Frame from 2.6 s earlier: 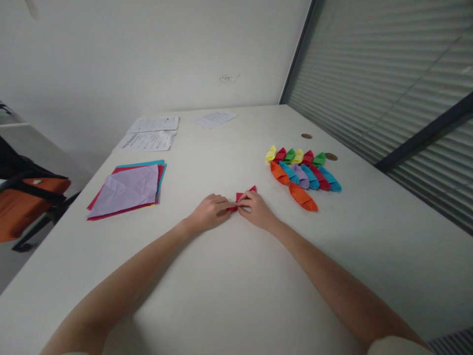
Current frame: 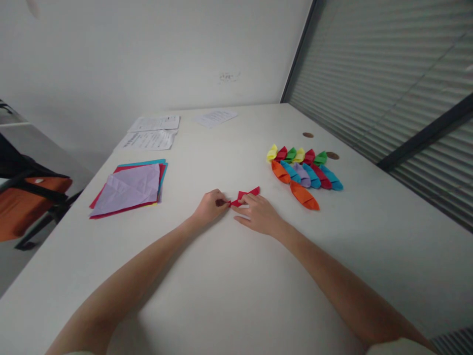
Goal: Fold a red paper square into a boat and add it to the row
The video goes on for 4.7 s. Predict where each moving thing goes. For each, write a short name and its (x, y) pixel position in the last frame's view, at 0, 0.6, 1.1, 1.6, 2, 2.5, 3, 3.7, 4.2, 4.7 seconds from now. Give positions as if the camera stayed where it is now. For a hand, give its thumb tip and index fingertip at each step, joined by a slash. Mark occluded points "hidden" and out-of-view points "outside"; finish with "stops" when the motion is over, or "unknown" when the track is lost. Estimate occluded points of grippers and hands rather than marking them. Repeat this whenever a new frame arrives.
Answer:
red folded paper boat: (242, 198) (243, 197) (242, 198) (243, 198) (243, 200) (235, 176) (219, 191) (215, 188) stops
left hand: (228, 204)/(228, 206) (228, 208)/(228, 213) (220, 208)/(230, 210) (224, 211)/(231, 208) (227, 211)/(231, 208) (228, 186)/(222, 183) (220, 184)/(217, 177) (224, 189)/(221, 189) stops
right hand: (236, 218)/(232, 208) (237, 216)/(230, 203) (237, 216)/(232, 206) (236, 216)/(231, 207) (257, 193)/(249, 183) (246, 187)/(247, 190) (235, 196)/(232, 190) (230, 196)/(232, 188) (232, 196)/(236, 191) (237, 192)/(238, 189)

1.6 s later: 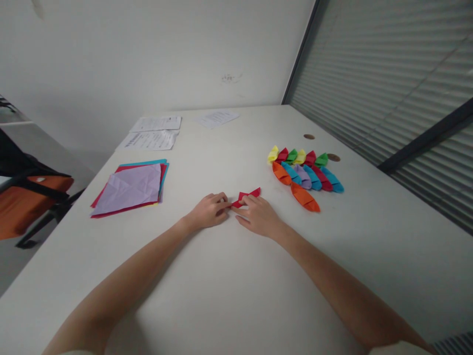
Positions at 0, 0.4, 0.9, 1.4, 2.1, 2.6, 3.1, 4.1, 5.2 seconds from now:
red folded paper boat: (243, 199) (244, 200) (236, 177) (220, 192) (216, 189) (217, 188) (216, 188) (228, 212) (231, 201)
left hand: (224, 211)/(232, 208) (228, 212)/(232, 209) (229, 187)/(223, 183) (221, 185)/(218, 178) (225, 190)/(222, 189) (227, 190)/(222, 188) (224, 188)/(220, 187) (236, 208)/(228, 193) (233, 199)/(230, 199)
right hand: (237, 217)/(231, 208) (257, 194)/(250, 184) (247, 187)/(248, 190) (236, 196)/(233, 191) (231, 197)/(233, 189) (233, 196)/(237, 192) (238, 193)/(238, 189) (233, 193)/(230, 185) (242, 182)/(242, 180)

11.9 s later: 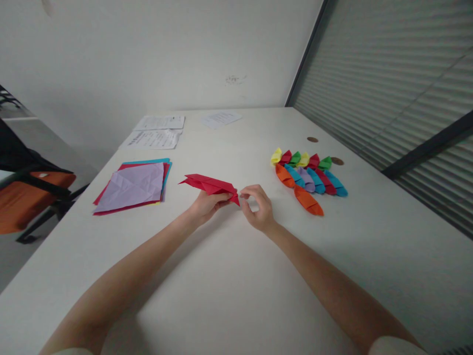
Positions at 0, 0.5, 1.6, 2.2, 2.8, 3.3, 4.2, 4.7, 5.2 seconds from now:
red folded paper boat: (211, 185) (216, 181) (211, 186) (210, 187) (224, 180) (235, 177) (240, 176) (240, 176) (246, 182)
right hand: (242, 200)/(239, 194) (238, 197)/(234, 200) (236, 208)/(229, 202) (236, 198)/(232, 193) (232, 195)/(234, 193) (233, 194)/(234, 187) (233, 192)/(237, 187) (233, 197)/(235, 189) (234, 203)/(232, 194)

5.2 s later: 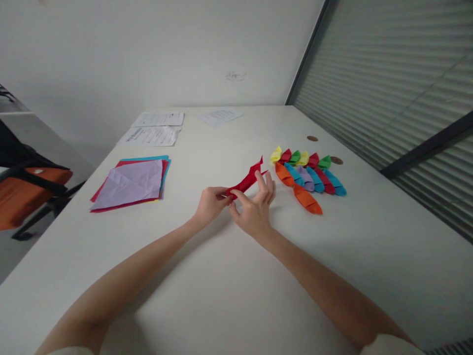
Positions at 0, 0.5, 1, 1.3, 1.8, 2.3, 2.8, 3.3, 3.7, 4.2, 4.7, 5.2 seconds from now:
red folded paper boat: (247, 180) (247, 179) (242, 174) (247, 177) (239, 174) (239, 180) (239, 179) (225, 194) (225, 196) (228, 201) (234, 204) (228, 206)
left hand: (234, 199)/(236, 196) (232, 198)/(237, 196) (231, 192)/(233, 190) (231, 195)/(236, 193) (232, 192)/(232, 190) (234, 200)/(228, 197) (230, 188)/(232, 183) (222, 178)/(220, 171) (223, 179)/(221, 175) (226, 185)/(225, 176) (229, 189)/(228, 178) (226, 187)/(224, 178)
right hand: (234, 201)/(232, 192) (235, 202)/(232, 191) (232, 204)/(229, 190) (230, 207)/(228, 190) (233, 199)/(235, 202) (235, 193)/(238, 195) (239, 190)/(242, 193) (229, 204)/(233, 202) (230, 191)/(234, 180) (229, 187)/(223, 179) (233, 182)/(228, 183) (227, 185)/(224, 186)

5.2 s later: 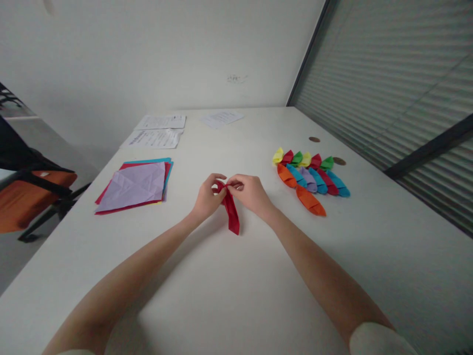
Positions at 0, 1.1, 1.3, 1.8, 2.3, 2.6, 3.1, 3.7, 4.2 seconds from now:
red folded paper boat: (231, 208) (236, 199) (234, 197) (233, 200) (234, 206) (231, 207) stops
left hand: (228, 189)/(226, 180) (230, 187)/(221, 182) (227, 185)/(217, 176) (227, 184)/(229, 183) (233, 188)/(234, 184) (230, 193)/(234, 186) (226, 192)/(235, 185) (227, 191)/(231, 188) (223, 190)/(229, 185)
right hand: (229, 187)/(226, 188) (235, 178)/(232, 179) (236, 177)/(233, 176) (233, 183)/(226, 188) (237, 183)/(228, 183) (236, 184)/(229, 186) (234, 185)/(228, 187) (230, 189)/(224, 190) (229, 186)/(226, 186)

